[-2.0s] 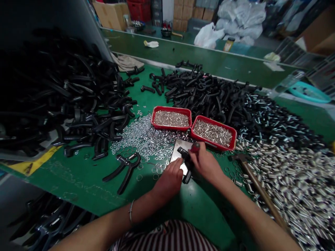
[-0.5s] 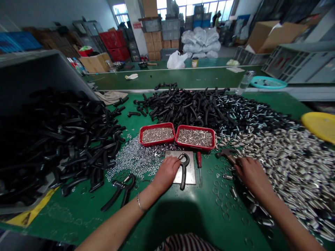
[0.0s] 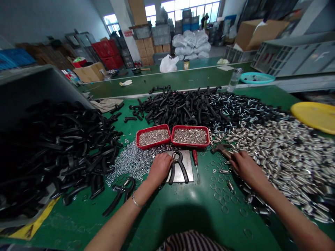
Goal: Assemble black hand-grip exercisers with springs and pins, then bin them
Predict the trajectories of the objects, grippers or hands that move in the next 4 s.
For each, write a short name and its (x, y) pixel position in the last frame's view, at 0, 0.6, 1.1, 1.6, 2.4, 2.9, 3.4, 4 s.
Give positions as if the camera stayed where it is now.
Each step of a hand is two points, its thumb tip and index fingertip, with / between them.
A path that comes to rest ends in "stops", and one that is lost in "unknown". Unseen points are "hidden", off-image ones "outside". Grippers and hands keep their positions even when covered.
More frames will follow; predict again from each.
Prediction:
black hand-grip exerciser: (178, 166) (179, 164) (169, 168) (167, 167) (149, 178) (68, 216) (109, 196) (109, 196)
wooden-handled claw hammer: (242, 172) (248, 178) (215, 168) (196, 160) (204, 164) (204, 186) (217, 193) (217, 193)
silver coil spring: hidden hidden hidden hidden hidden hidden (234, 161) (190, 163)
left hand: (173, 160)/(172, 161) (174, 161)/(174, 164) (166, 164)/(169, 159) (168, 164)/(167, 162) (157, 169)/(158, 168) (112, 178)/(118, 172) (126, 160)/(128, 159) (187, 160)/(188, 158)
right hand: (231, 160)/(231, 160) (227, 158)/(231, 159) (209, 164)/(210, 168) (187, 164)/(190, 165) (200, 170)/(202, 167) (202, 189)/(197, 178) (235, 160)/(231, 159) (192, 164)/(194, 163)

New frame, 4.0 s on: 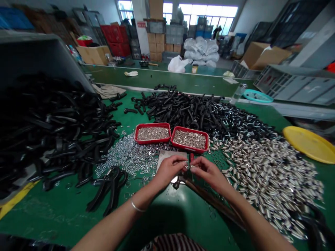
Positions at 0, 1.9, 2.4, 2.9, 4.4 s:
black hand-grip main handle: (184, 169) hidden hidden (175, 187) (175, 172)
silver coil spring: (189, 166) hidden hidden (179, 169) (169, 153)

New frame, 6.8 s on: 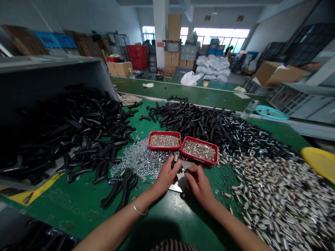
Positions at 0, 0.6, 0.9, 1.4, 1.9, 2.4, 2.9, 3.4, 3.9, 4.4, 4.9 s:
wooden-handled claw hammer: hidden hidden hidden hidden hidden (211, 206) (210, 208) (215, 197) (215, 192) (208, 188) (215, 196)
black hand-grip main handle: (182, 183) (182, 183) (182, 182) (181, 189) (180, 184) (180, 173) (180, 173) (181, 174) (183, 176) (182, 174) (188, 180)
silver coil spring: (176, 158) (176, 162) (173, 163) (178, 168) (177, 167) (189, 171) stops
left hand: (180, 162)/(178, 165) (179, 165)/(176, 168) (178, 165)/(175, 170) (180, 169)/(179, 171) (180, 169)/(179, 172) (195, 155)/(195, 156) (193, 148)/(193, 150) (183, 166)/(181, 167) (188, 171)/(183, 166) (185, 182)/(182, 159) (188, 178)/(188, 166)
right hand: (187, 175)/(188, 174) (182, 172)/(182, 180) (179, 178)/(181, 180) (183, 176)/(180, 189) (181, 182)/(184, 180) (203, 196)/(201, 197) (205, 204)/(203, 202) (214, 193)/(214, 192) (212, 189)/(209, 184) (204, 182)/(198, 168) (193, 172)/(189, 175)

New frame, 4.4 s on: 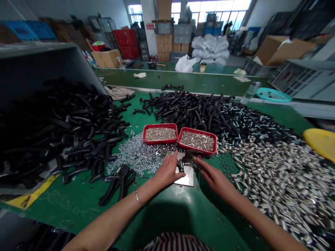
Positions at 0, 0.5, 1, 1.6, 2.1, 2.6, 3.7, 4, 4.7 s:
wooden-handled claw hammer: (207, 176) (214, 183) stops
black hand-grip main handle: (180, 166) (185, 172) (186, 175) (187, 179) (186, 176) (187, 178) (187, 194) (185, 194) (179, 193)
short black hand-grip lever: hidden hidden (138, 108) (138, 108) (138, 108) hidden (174, 183) (174, 182) (180, 173)
silver coil spring: (187, 161) (187, 161) (188, 161) (189, 161) (189, 161) (190, 162) (185, 170) (185, 171) hidden
left hand: (183, 173)/(179, 150) (185, 169)/(185, 157) (167, 122)/(166, 123) (155, 124)/(152, 123) (155, 121)/(153, 124) (155, 123)/(150, 123) (183, 167)/(182, 172) (181, 170)/(181, 171) (188, 187)/(180, 173)
right hand: (202, 172)/(195, 158) (190, 163)/(187, 166) (188, 162)/(189, 166) (189, 162)/(191, 166) (188, 162)/(189, 167) (189, 162)/(190, 166) (187, 170)/(189, 174) (188, 174)/(188, 176) (181, 176)/(180, 178)

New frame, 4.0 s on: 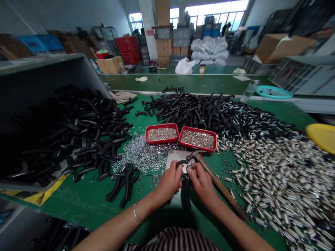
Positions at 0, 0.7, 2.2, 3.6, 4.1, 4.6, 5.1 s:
wooden-handled claw hammer: (219, 185) (219, 185) (214, 174) (212, 175) (207, 169) (224, 178) (225, 173)
black hand-grip main handle: (186, 188) (181, 188) (178, 172) (181, 169) (180, 168) stops
short black hand-grip lever: (175, 178) (182, 170) (177, 159) (181, 159) (179, 158) (183, 165) (186, 171)
silver coil spring: (186, 168) hidden (183, 161) (185, 163) (183, 161) (181, 159) (179, 157)
left hand: (182, 166)/(182, 168) (189, 182)/(181, 171) (173, 161)/(173, 161) (178, 172)/(183, 163) (179, 172)/(177, 155) (179, 168)/(175, 151) (178, 170)/(177, 159)
right hand: (189, 170)/(189, 173) (182, 173)/(182, 175) (198, 162)/(197, 162) (204, 169)/(208, 170) (205, 169)/(203, 165) (223, 167)/(222, 171) (199, 162)/(203, 161)

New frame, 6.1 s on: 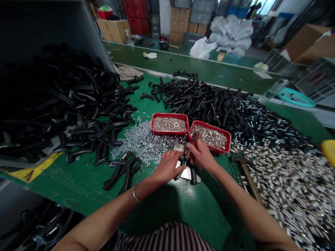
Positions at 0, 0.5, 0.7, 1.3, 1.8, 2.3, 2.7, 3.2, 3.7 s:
red-handled screwdriver: (193, 142) (206, 151) (202, 153) (213, 159) (230, 187) stops
left hand: (185, 167)/(184, 156) (185, 168)/(184, 157) (185, 167)/(184, 156) (186, 167)/(185, 156) (166, 125)/(167, 126) (168, 127)/(169, 127) (188, 158)/(185, 159) (190, 163)/(188, 163) (178, 136)/(181, 137)
right hand: (191, 145)/(190, 148) (202, 150)/(201, 151) (196, 154)/(197, 154) (207, 159)/(205, 163) (197, 141)/(196, 142) (173, 126)/(173, 126) (184, 126)/(184, 127) (216, 159)/(215, 159) (192, 159)/(191, 161)

